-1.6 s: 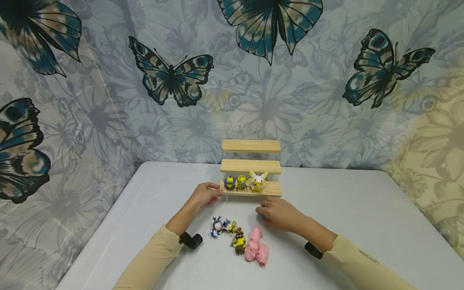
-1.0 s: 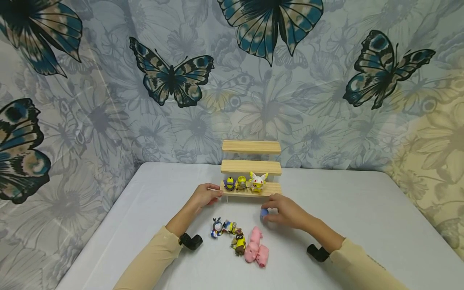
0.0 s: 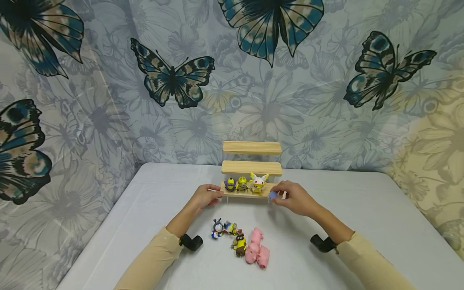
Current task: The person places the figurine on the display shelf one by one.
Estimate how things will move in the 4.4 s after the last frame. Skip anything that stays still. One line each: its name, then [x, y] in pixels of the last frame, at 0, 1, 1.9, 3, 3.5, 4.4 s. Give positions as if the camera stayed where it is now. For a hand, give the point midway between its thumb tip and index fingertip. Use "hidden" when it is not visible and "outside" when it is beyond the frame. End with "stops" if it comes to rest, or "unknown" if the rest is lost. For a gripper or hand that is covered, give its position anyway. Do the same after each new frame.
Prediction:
small blue figurine: [273, 196] [274, 185] stops
right hand: [278, 198] [278, 186] [286, 182] [269, 229] [269, 259] [271, 257]

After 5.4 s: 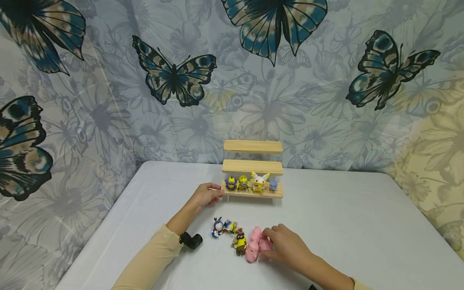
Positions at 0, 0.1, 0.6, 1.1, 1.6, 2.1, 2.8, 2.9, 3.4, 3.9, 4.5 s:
pink pig figurine: [265, 245] [265, 245] [265, 245] [267, 247] [267, 249] [271, 238] [275, 204] [275, 198] [276, 178] [275, 165] [267, 160]
right hand: [270, 251] [270, 250] [269, 250] [271, 249] [269, 255] [275, 241] [279, 206] [280, 201] [281, 180] [278, 168] [271, 161]

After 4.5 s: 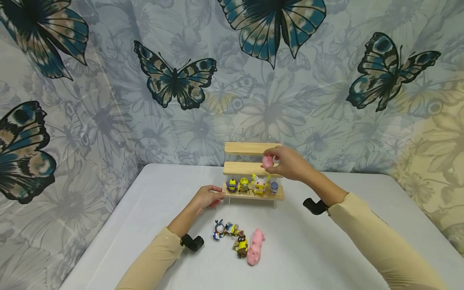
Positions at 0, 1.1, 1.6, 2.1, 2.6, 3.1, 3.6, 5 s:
pink pig figurine: [268, 162] [247, 164] [240, 170] [240, 170] [238, 167] stops
right hand: [271, 163] [249, 166] [242, 167] [245, 167] [243, 169] [241, 164] [249, 186] [264, 241]

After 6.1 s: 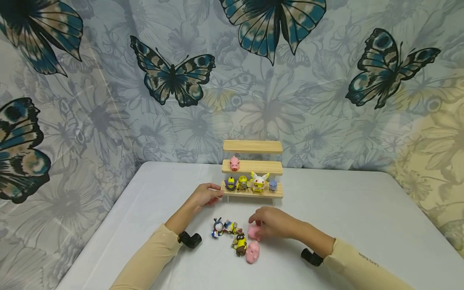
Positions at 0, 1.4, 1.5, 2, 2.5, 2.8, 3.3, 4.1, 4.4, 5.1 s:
pink pig figurine: [254, 232] [255, 229] [256, 230] [260, 231] [257, 230] [258, 231] [261, 234] [265, 209] [266, 197] [261, 175]
right hand: [260, 230] [262, 231] [262, 231] [266, 235] [264, 232] [261, 234] [267, 238] [268, 214] [269, 202] [265, 179]

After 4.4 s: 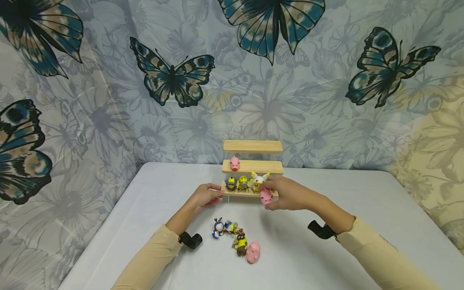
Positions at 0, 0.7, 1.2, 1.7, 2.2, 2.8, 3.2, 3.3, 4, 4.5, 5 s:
pink pig figurine: [266, 197] [261, 175] [258, 165] [252, 162] [248, 163] stops
right hand: [269, 201] [265, 179] [261, 168] [255, 165] [252, 166] [249, 164] [249, 164] [249, 164] [255, 170] [259, 189] [260, 216]

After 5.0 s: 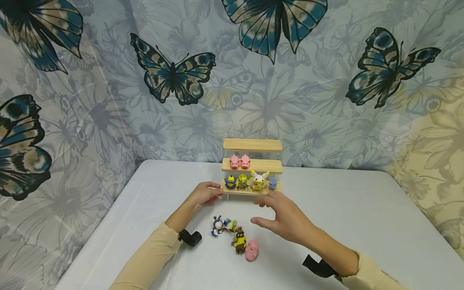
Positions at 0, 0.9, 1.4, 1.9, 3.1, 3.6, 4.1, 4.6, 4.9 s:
pink pig figurine: [252, 250] [252, 250] [251, 250] [252, 234] [249, 232] [248, 233] [248, 234] [248, 236] [249, 232]
right hand: [260, 214] [264, 247] [260, 250] [260, 238] [259, 235] [254, 234] [253, 234] [252, 238] [255, 233]

